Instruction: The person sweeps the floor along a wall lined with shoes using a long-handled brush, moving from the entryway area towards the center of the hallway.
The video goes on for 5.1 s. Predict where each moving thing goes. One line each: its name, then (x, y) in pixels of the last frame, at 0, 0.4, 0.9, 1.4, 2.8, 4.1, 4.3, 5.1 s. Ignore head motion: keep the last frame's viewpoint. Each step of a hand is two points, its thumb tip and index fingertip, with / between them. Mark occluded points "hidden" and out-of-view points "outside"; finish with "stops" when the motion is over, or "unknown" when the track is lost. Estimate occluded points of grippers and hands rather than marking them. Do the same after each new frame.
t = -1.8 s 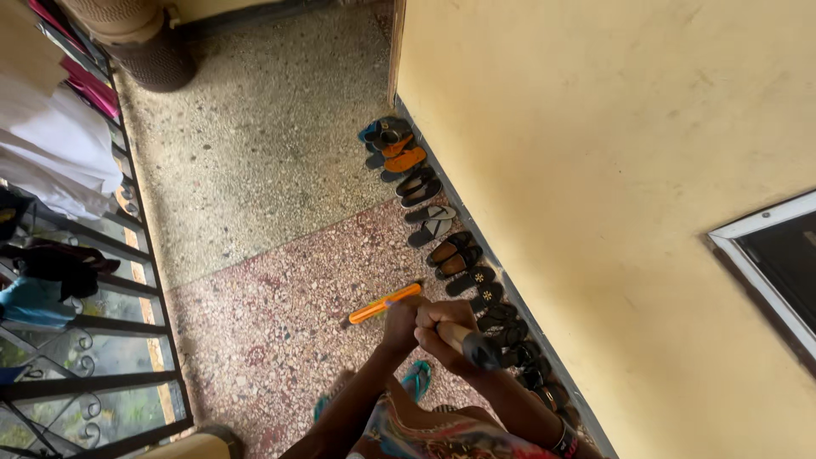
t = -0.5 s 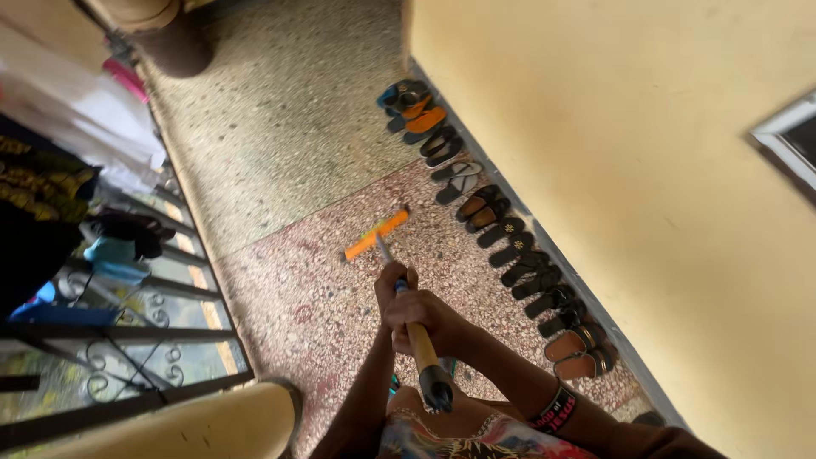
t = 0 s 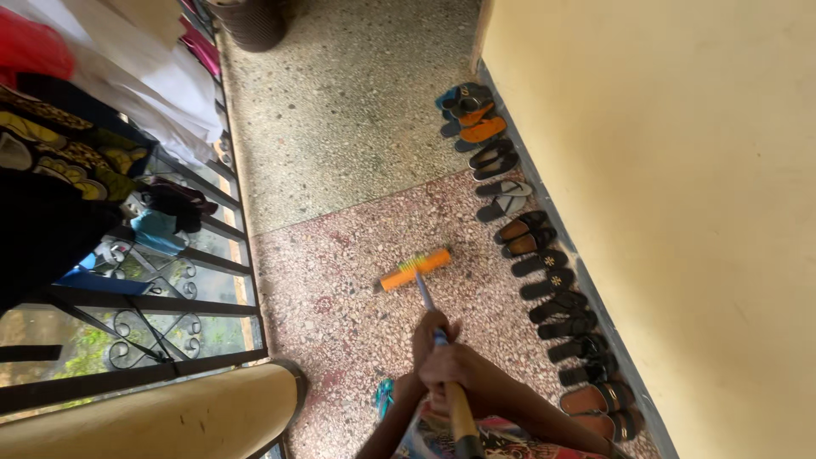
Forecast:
long-handled brush with orange head: (416, 270) (405, 259) (345, 232) (345, 331) (225, 383) (446, 398) (445, 416) (471, 344)
left hand: (445, 317)/(441, 317) (457, 282)/(451, 296) (413, 301)/(399, 299) (411, 333)/(403, 334) (321, 395)/(314, 413) (477, 406)/(469, 413) (493, 412)/(482, 410) (496, 376)/(490, 371)
right hand: (424, 394)/(442, 382) (451, 347)/(471, 338) (398, 371)/(407, 364) (387, 389)/(397, 388) outside outside outside (485, 420)/(500, 433)

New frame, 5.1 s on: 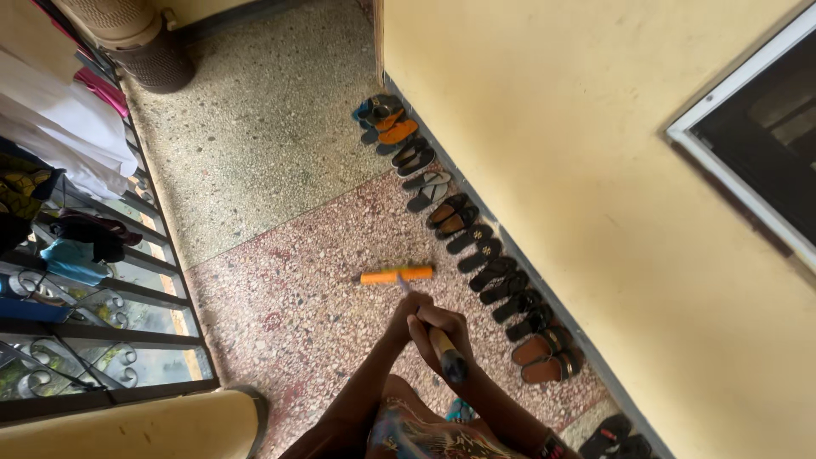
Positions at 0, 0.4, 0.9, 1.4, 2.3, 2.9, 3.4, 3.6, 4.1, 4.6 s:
long-handled brush with orange head: (399, 275) (415, 323) (450, 263) (455, 358) (391, 392) (344, 358) (338, 404) (308, 359) (369, 416) (377, 303)
left hand: (434, 311)/(428, 310) (461, 291)/(454, 296) (471, 288)/(465, 293) (500, 323)/(492, 330) (451, 349)/(441, 349) (395, 365)/(391, 371) (401, 361)/(394, 365) (371, 357)/(363, 359) (428, 388)/(422, 388) (419, 315)/(416, 315)
right hand: (409, 314)/(424, 322) (456, 286)/(466, 301) (470, 309)/(487, 321) (512, 330)/(523, 348) (429, 354)/(443, 373) (375, 421)/(385, 418) (366, 402)/(379, 414) (342, 407)/(360, 412) (403, 421)/(411, 427) (400, 352)/(411, 357)

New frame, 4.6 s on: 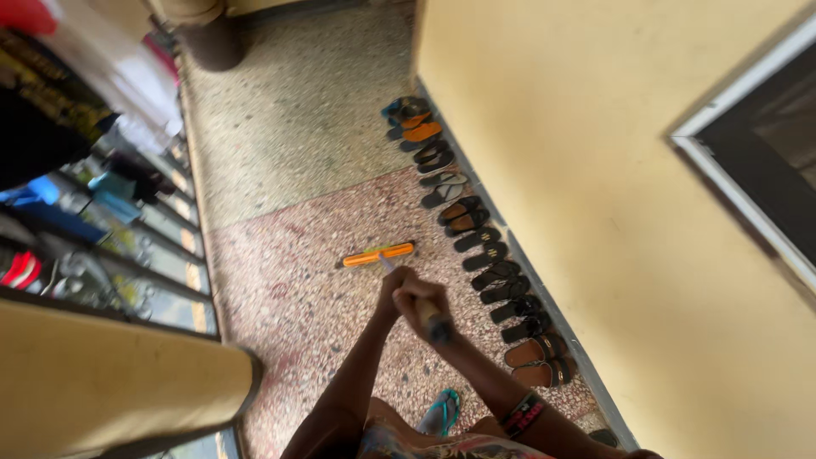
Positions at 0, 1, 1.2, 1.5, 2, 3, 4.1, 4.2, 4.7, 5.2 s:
long-handled brush with orange head: (381, 256) (419, 277) (395, 267) (412, 298) (420, 267) (393, 264) (426, 284) (417, 261) (436, 247) (434, 230)
left hand: (418, 281)/(416, 281) (456, 286)/(448, 287) (424, 290)/(417, 293) (436, 323)/(430, 327) (460, 300)/(453, 296) (428, 274)/(423, 278) (465, 305)/(457, 302) (461, 288)/(453, 287) (492, 288)/(483, 296) (465, 242)/(458, 241)
right hand: (396, 292)/(405, 299) (453, 283)/(468, 297) (422, 302)/(436, 304) (439, 338)/(455, 328) (459, 288)/(474, 303) (423, 265)/(438, 276) (466, 319)/(480, 329) (465, 294)/(479, 304) (502, 286)/(514, 280) (479, 228)/(497, 233)

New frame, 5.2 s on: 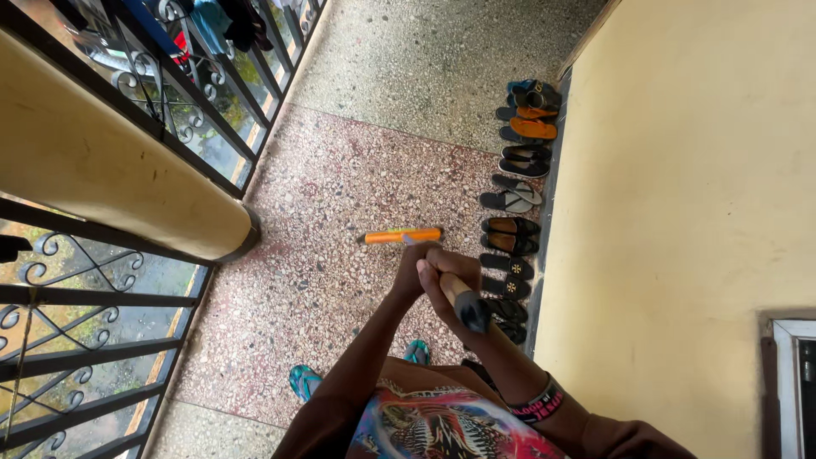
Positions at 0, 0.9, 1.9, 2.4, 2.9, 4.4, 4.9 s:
long-handled brush with orange head: (404, 236) (316, 279) (177, 252) (189, 229) (142, 280) (208, 253) (238, 322)
left hand: (444, 267)/(440, 260) (385, 281)/(380, 281) (270, 261)/(259, 266) (265, 237)/(264, 237) (226, 270)/(231, 272) (283, 279)/(276, 283) (332, 301)/(329, 306)
right hand: (421, 267)/(439, 285) (315, 274)/(329, 288) (178, 282)/(202, 287) (208, 244)/(221, 254) (140, 287)/(158, 295) (190, 290)/(202, 293) (274, 283)/(275, 301)

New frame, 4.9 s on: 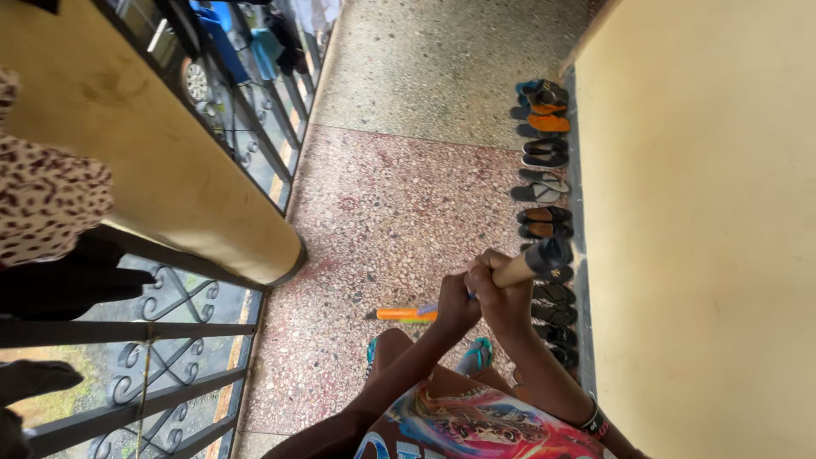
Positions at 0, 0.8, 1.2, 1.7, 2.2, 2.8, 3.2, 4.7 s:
long-handled brush with orange head: (416, 314) (497, 281) (550, 250) (559, 252) (534, 235) (479, 285) (490, 295) (526, 328)
left hand: (488, 285)/(480, 291) (549, 286)/(539, 286) (597, 250)/(580, 257) (602, 269)/(591, 269) (580, 255)/(567, 256) (529, 315)/(518, 311) (548, 334)/(536, 328) (551, 364)/(542, 364)
right hand: (471, 267)/(475, 283) (545, 263)/(552, 281) (614, 228)/(619, 248) (620, 240)/(624, 257) (587, 234)/(590, 252) (516, 289)/(520, 300) (533, 318)/(536, 331) (561, 374)/(574, 371)

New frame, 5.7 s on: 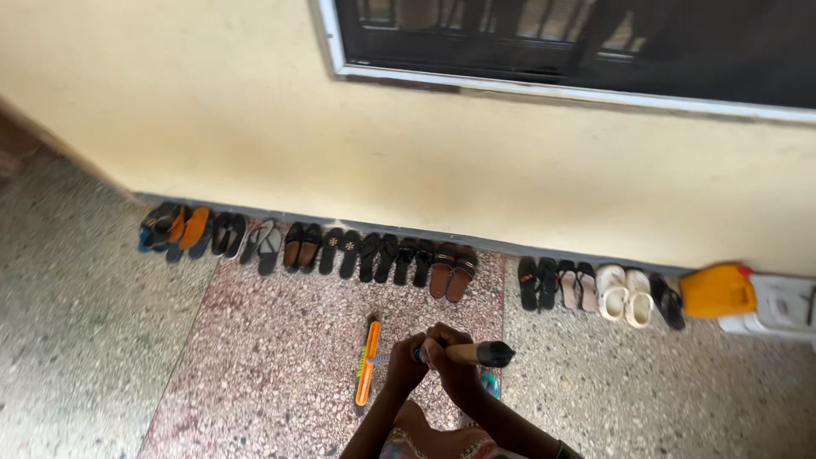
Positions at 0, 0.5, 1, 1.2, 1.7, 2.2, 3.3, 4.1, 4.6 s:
long-handled brush with orange head: (370, 362) (380, 374) (390, 401) (380, 406) (345, 380) (282, 382) (339, 382) (435, 396) (310, 324)
left hand: (434, 350)/(428, 349) (443, 365)/(438, 369) (433, 387)/(432, 385) (429, 387)/(427, 386) (398, 369)/(393, 370) (370, 370)/(362, 377) (427, 395)/(421, 401) (512, 401)/(497, 406) (392, 354)/(382, 358)
right hand: (426, 341)/(431, 353) (450, 363)/(451, 375) (426, 416)/(433, 425) (421, 413)/(426, 425) (358, 376)/(365, 392) (341, 384)/(346, 401) (448, 434)/(448, 441) (525, 434)/(537, 447) (395, 377)/(399, 373)

